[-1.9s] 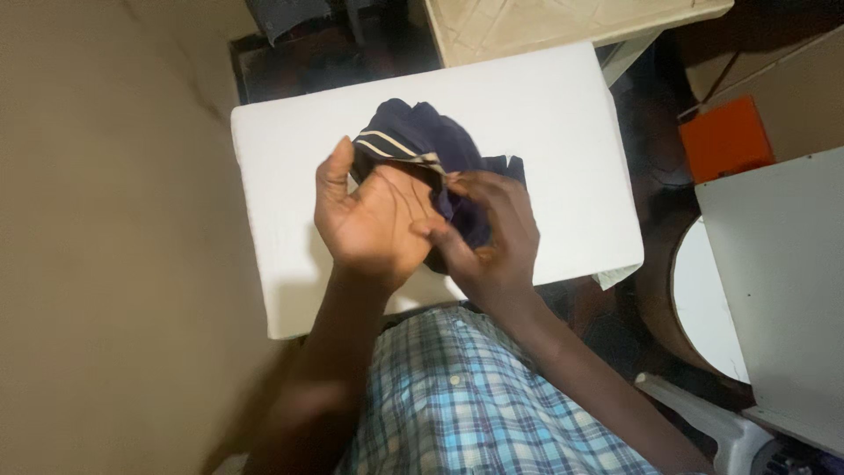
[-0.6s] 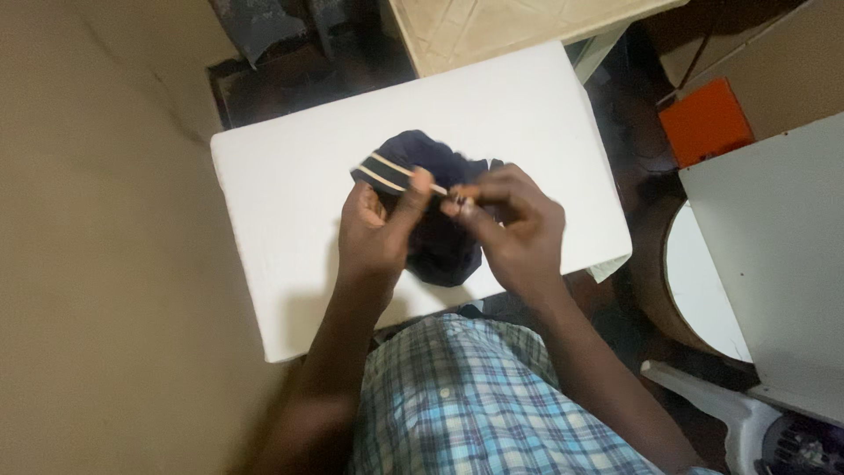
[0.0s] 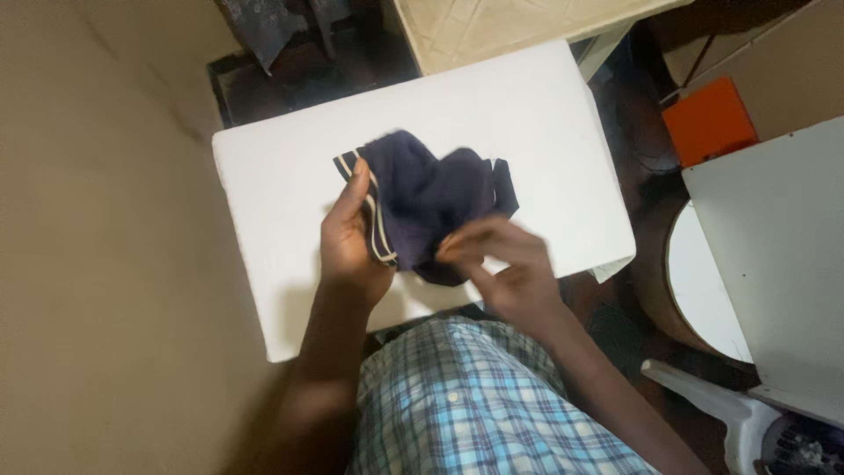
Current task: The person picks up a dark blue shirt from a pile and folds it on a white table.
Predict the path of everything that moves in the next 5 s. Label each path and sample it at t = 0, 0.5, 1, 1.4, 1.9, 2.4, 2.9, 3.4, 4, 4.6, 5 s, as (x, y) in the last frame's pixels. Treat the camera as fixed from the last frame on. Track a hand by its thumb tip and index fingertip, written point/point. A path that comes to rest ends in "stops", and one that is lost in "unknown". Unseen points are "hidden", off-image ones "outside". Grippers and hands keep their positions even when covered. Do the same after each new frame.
dark blue shirt with cream-striped trim: (419, 201) (390, 207) (431, 219) (434, 211) (443, 212) (443, 213) (436, 217) (451, 212) (452, 205) (397, 209) (404, 220)
left hand: (353, 168)/(395, 156) (296, 187)/(344, 166) (374, 213)/(377, 198) (336, 187)/(319, 179) (384, 205)/(365, 207) (340, 167)/(367, 196) (317, 166)/(364, 194) (356, 197)/(381, 183) (348, 198)/(373, 188) (321, 153)/(360, 143) (337, 157)/(351, 149)
right hand: (451, 260)/(446, 254) (452, 229)/(454, 217) (500, 172)/(506, 179) (531, 154)/(528, 170) (535, 149)/(526, 165) (554, 126)/(540, 145) (551, 128)/(536, 153) (562, 113)/(550, 133) (572, 105)/(559, 124) (453, 215)/(462, 185) (433, 225)/(434, 222)

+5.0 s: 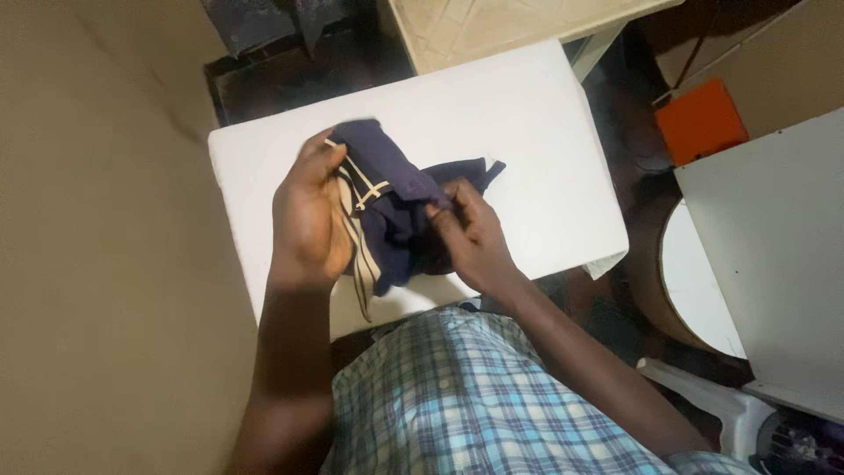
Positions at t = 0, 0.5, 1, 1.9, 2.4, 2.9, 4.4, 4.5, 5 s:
dark blue shirt with cream-striped trim: (398, 211) (423, 212) (421, 223) (427, 205) (432, 228) (417, 228) (423, 227) (423, 228) (399, 204)
left hand: (330, 146)/(345, 140) (387, 207)/(407, 213) (393, 193)/(418, 210) (424, 222)/(427, 207) (408, 225)/(409, 222) (390, 228)/(392, 225) (397, 230)/(400, 224) (394, 228)/(397, 224) (344, 195)/(369, 174)
right hand: (427, 216)/(428, 214) (443, 214)/(444, 205) (436, 223)/(451, 198) (435, 213)/(438, 212) (470, 182)/(465, 183) (433, 213)/(427, 196) (446, 205)/(448, 205) (459, 199)/(458, 201) (420, 251)/(435, 222)

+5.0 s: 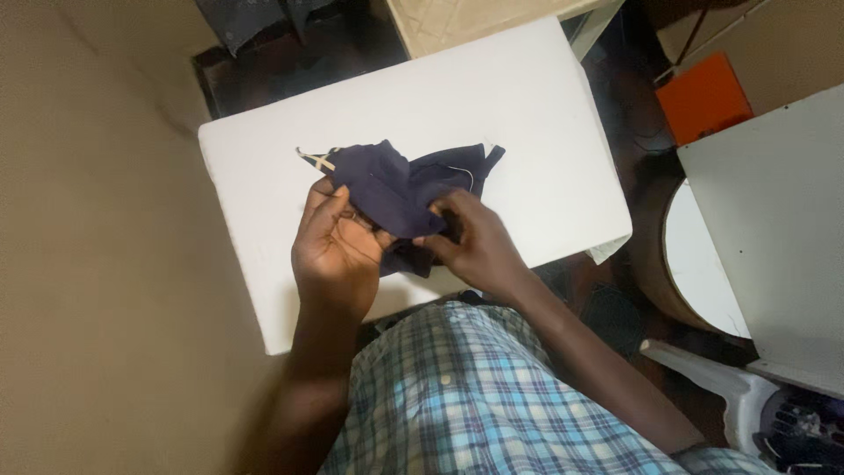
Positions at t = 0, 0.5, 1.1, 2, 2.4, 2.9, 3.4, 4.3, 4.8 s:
dark blue shirt with cream-striped trim: (392, 198) (403, 209) (409, 205) (403, 207) (409, 204) (392, 205) (404, 207) stops
left hand: (333, 192)/(358, 168) (371, 193)/(396, 195) (390, 194)/(404, 225) (367, 193)/(395, 202) (390, 198)/(415, 224) (341, 201)/(367, 186) (407, 218)/(381, 183) (355, 195)/(376, 176) (358, 203)/(369, 180)
right hand: (416, 245)/(430, 215) (433, 238)/(444, 215) (424, 213)/(430, 200) (437, 206)/(433, 199) (420, 211)/(423, 203) (440, 207)/(439, 188) (452, 194)/(441, 198) (438, 209)/(436, 203) (481, 264)/(471, 249)

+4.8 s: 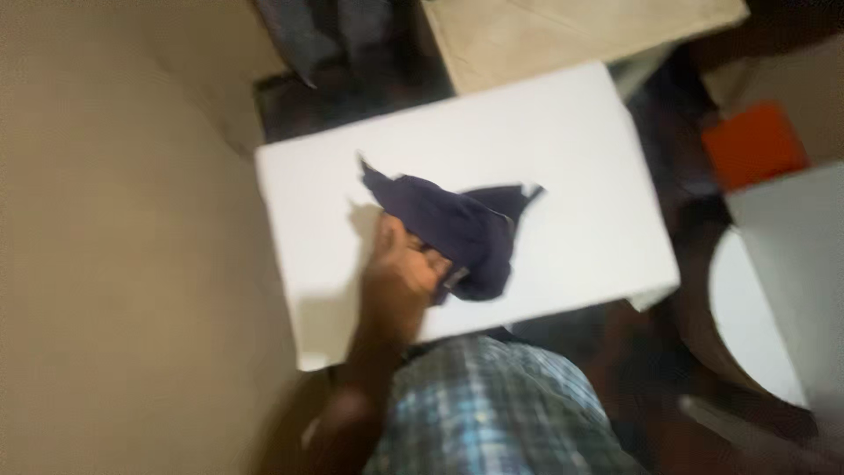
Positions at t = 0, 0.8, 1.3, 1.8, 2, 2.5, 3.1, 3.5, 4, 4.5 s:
dark blue shirt with cream-striped trim: (448, 234) (447, 227) (448, 220) (453, 235) (455, 237) (455, 240) (458, 234) (469, 233) stops
left hand: (407, 232)/(417, 209) (399, 222)/(423, 187) (445, 235)/(442, 206) (447, 232)/(443, 217) (441, 231)/(442, 209) (433, 229)/(426, 196) (435, 223)/(429, 194) (461, 233)/(449, 208) stops
right hand: (532, 306)/(522, 289) (499, 303)/(490, 279) (459, 237)/(467, 229) (483, 243)/(478, 232) (490, 251)/(485, 236) (497, 261)/(491, 259) (499, 250)/(493, 241) (488, 247)/(491, 232) (497, 246)/(502, 239) (494, 256)/(498, 245)

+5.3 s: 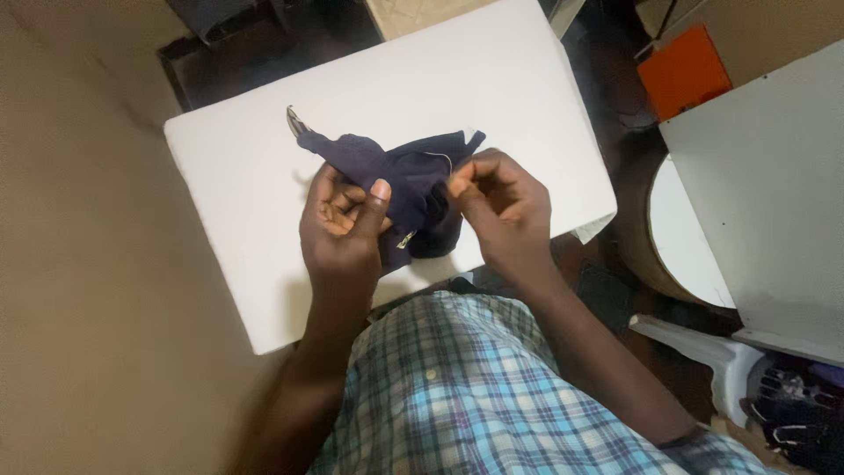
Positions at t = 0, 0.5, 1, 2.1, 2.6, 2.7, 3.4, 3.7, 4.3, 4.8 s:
dark blue shirt with cream-striped trim: (400, 189) (393, 177) (396, 179) (382, 193) (394, 197) (395, 195) (399, 201) (399, 206) (401, 201) (393, 198)
left hand: (383, 187)/(368, 162) (393, 196)/(390, 194) (391, 196)/(390, 187) (388, 201)/(360, 181) (357, 185)/(367, 184) (348, 181)/(365, 181) (370, 186)/(394, 207) (367, 192)/(383, 191) (360, 180)/(387, 179) (341, 185)/(366, 163)
right hand: (452, 185)/(452, 187) (414, 190)/(404, 168) (432, 189)/(433, 182) (415, 243)/(395, 225) (416, 241)/(406, 223) (413, 248)/(400, 231) (414, 224)/(419, 206) (413, 236)/(420, 226) (436, 215)/(436, 212) (427, 223)/(429, 216)

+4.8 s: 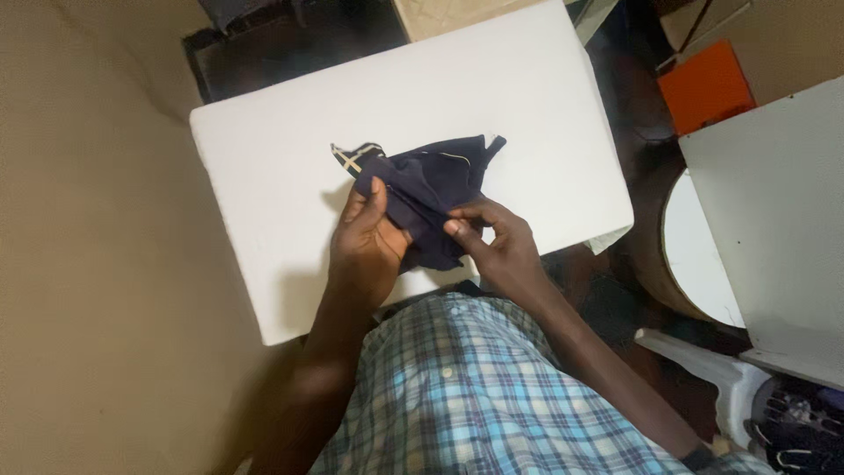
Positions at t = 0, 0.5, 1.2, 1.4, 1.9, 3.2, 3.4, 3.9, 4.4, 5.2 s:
dark blue shirt with cream-striped trim: (419, 202) (424, 203) (428, 210) (427, 210) (401, 189) (434, 209) (422, 213) (420, 206) (451, 216) (425, 197)
left hand: (371, 187)/(396, 166) (375, 191)/(409, 179) (407, 201)/(430, 192) (401, 200)/(425, 195) (334, 163)/(371, 136) (398, 188)/(395, 176) (402, 192)/(401, 183) (371, 175)/(380, 175) (441, 218)/(437, 208) (349, 152)/(359, 171)
right hand: (450, 229)/(452, 221) (433, 259)/(440, 249) (442, 198)/(438, 187) (458, 189)/(456, 189) (444, 240)/(451, 225) (468, 268)/(473, 244) (458, 263)/(464, 231) (462, 221)/(472, 221) (507, 192)/(503, 195) (535, 143)/(528, 149)

